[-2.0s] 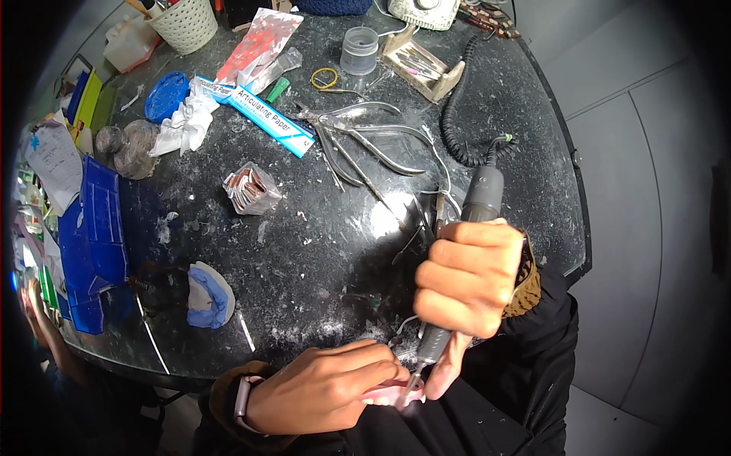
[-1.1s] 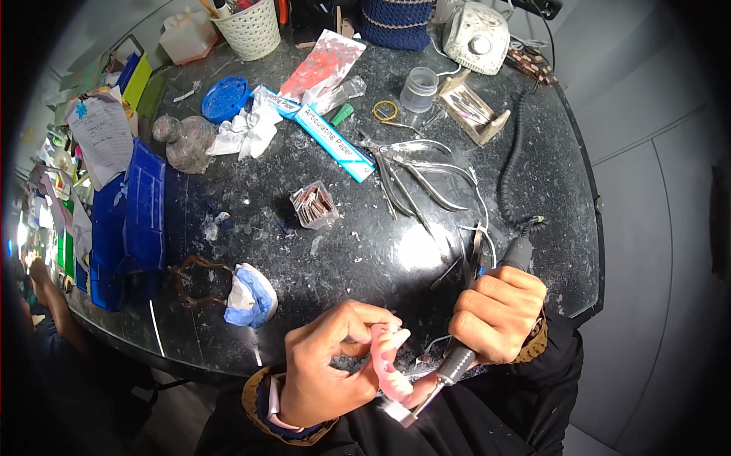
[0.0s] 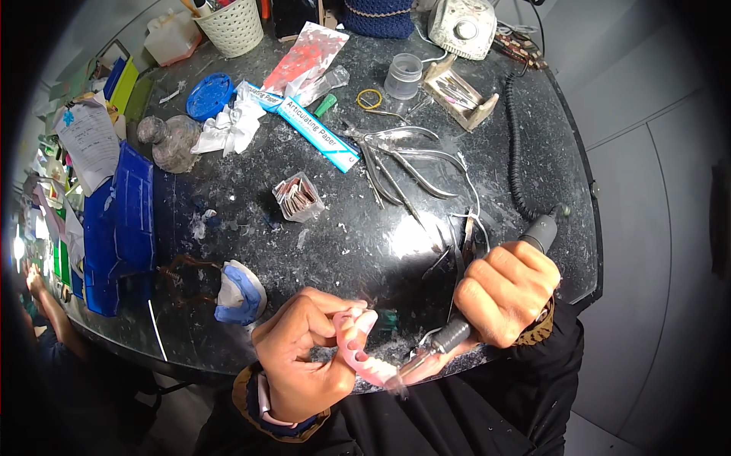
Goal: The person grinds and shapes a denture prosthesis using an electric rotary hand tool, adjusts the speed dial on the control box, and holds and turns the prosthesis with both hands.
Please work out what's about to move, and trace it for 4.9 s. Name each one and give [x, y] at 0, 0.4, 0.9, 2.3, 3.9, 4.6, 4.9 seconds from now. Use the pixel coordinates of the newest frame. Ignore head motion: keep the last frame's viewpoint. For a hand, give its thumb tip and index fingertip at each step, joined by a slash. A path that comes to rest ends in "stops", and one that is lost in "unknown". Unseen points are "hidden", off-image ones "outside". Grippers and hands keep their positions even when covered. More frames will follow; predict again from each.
pink denture prosthesis: [358, 351] [357, 351] [359, 346] [305, 286] [330, 305] stops
gray electric rotary handpiece: [491, 290] [490, 291] [479, 306] [506, 61] [462, 274] [478, 277] [482, 273]
left hand: [361, 313]/[335, 334] [367, 317]/[338, 331] [378, 313]/[354, 322] [319, 313]/[329, 281] [345, 335]/[344, 313] [354, 342]/[357, 322] [355, 343]/[360, 328]
right hand: [413, 346]/[487, 299] [439, 324]/[479, 296] [412, 340]/[434, 309] [498, 66]/[502, 43] [397, 316]/[447, 279] [413, 312]/[463, 282] [432, 304]/[462, 277]

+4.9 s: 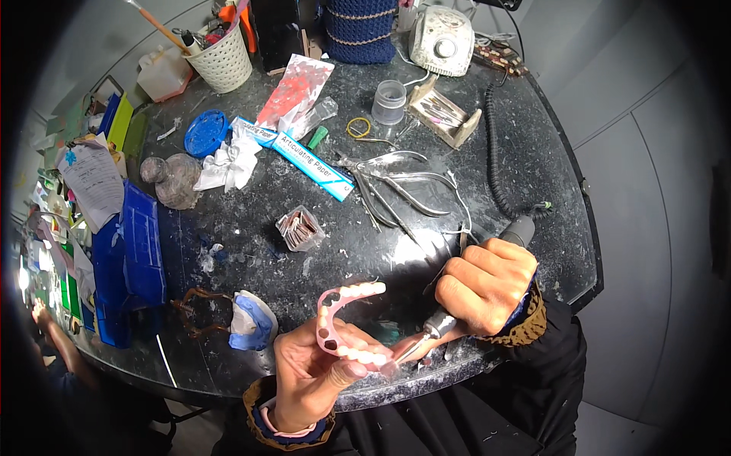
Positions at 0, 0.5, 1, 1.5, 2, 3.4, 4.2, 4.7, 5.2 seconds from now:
pink denture prosthesis: [340, 328] [338, 329] [343, 330] [349, 328] [360, 327] [368, 330] [358, 332] [355, 334] [356, 338]
left hand: [362, 359]/[366, 346] [360, 360]/[362, 346] [361, 361]/[368, 347] [362, 362]/[368, 348] [364, 362]/[371, 348] [366, 365]/[377, 345] [370, 367]/[367, 353] [368, 371]/[362, 351] [370, 375]/[368, 352]
right hand: [431, 317]/[457, 291] [411, 328]/[462, 291] [443, 312]/[458, 294] [432, 320]/[462, 295] [415, 335]/[459, 294] [427, 333]/[452, 298] [413, 343]/[459, 296] [413, 339]/[460, 296] [429, 328]/[460, 297]

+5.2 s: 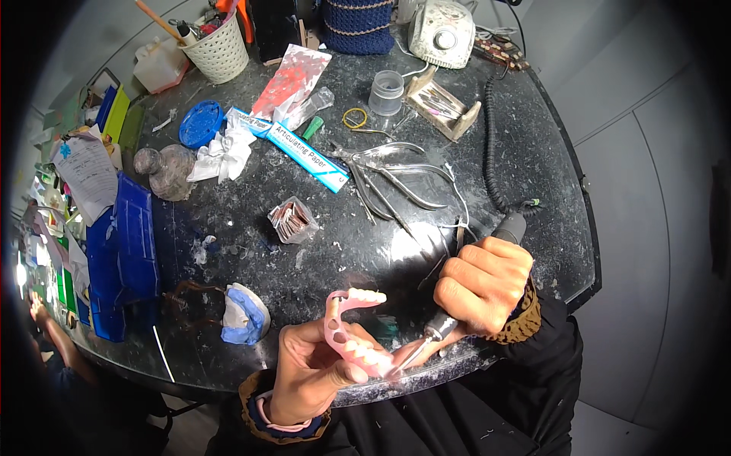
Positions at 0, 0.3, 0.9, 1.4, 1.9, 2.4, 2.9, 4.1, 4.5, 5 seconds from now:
pink denture prosthesis: [348, 333] [348, 336] [344, 324] [299, 287] [332, 322] [351, 340] [367, 357] [384, 364] stops
gray electric rotary handpiece: [473, 284] [471, 287] [506, 217] [480, 145] [460, 102] stops
slim metal carving tool: hidden hidden hidden hidden hidden [472, 365] [476, 415] [394, 424] stops
left hand: [363, 372]/[360, 348] [363, 373]/[364, 345] [350, 359]/[355, 331] [319, 319]/[317, 307] [309, 364]/[338, 315] [311, 379]/[350, 332] [336, 386]/[370, 352] [347, 387]/[383, 365] [351, 390]/[376, 384] [348, 385]/[378, 373]
right hand: [424, 324]/[457, 293] [432, 318]/[455, 293] [450, 254]/[509, 197] [435, 78]/[447, 58] [449, 274]/[476, 265] [535, 290]/[561, 252] [487, 430]/[482, 417] [396, 427]/[403, 435] [405, 422]/[406, 427] [390, 416]/[400, 425]

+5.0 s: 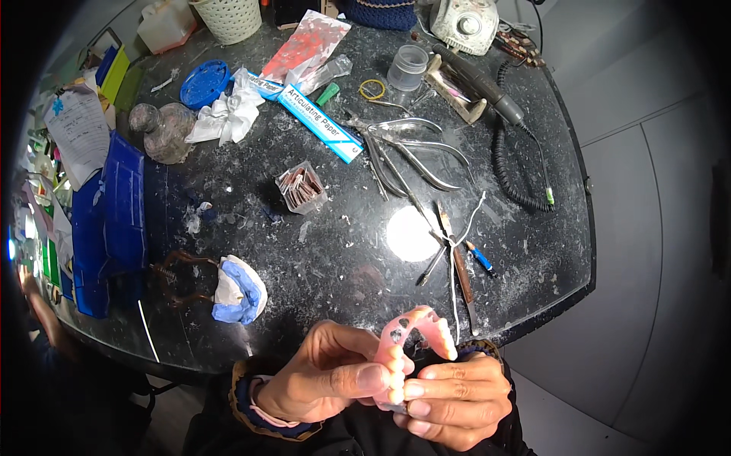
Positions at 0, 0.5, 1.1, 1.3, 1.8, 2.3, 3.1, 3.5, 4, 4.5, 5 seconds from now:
pink denture prosthesis: [404, 347] [395, 342] [396, 341] [403, 349] [411, 353] [414, 356] [429, 359] [421, 346] [416, 359] [428, 360] [427, 363]
slim metal carving tool: [402, 409] [399, 405] [398, 403] [399, 412] [406, 418] [400, 411] [422, 413] [467, 414] [403, 411] stops
left hand: [361, 373]/[394, 359] [363, 376]/[385, 367] [370, 380]/[387, 373] [372, 381]/[396, 375] [364, 368]/[407, 358] [362, 366]/[410, 361] [370, 374]/[417, 379] [360, 372]/[413, 365] [363, 373]/[411, 367] [367, 376]/[411, 378] [365, 372]/[409, 374]
right hand: [396, 405]/[410, 415] [402, 417]/[422, 416] [400, 405]/[416, 410] [410, 413]/[421, 411] [406, 425]/[435, 418] [403, 417]/[427, 417] [406, 421]/[435, 426] [422, 428]/[469, 416] [403, 417]/[433, 421] [406, 421]/[420, 420] [414, 426]/[417, 422]

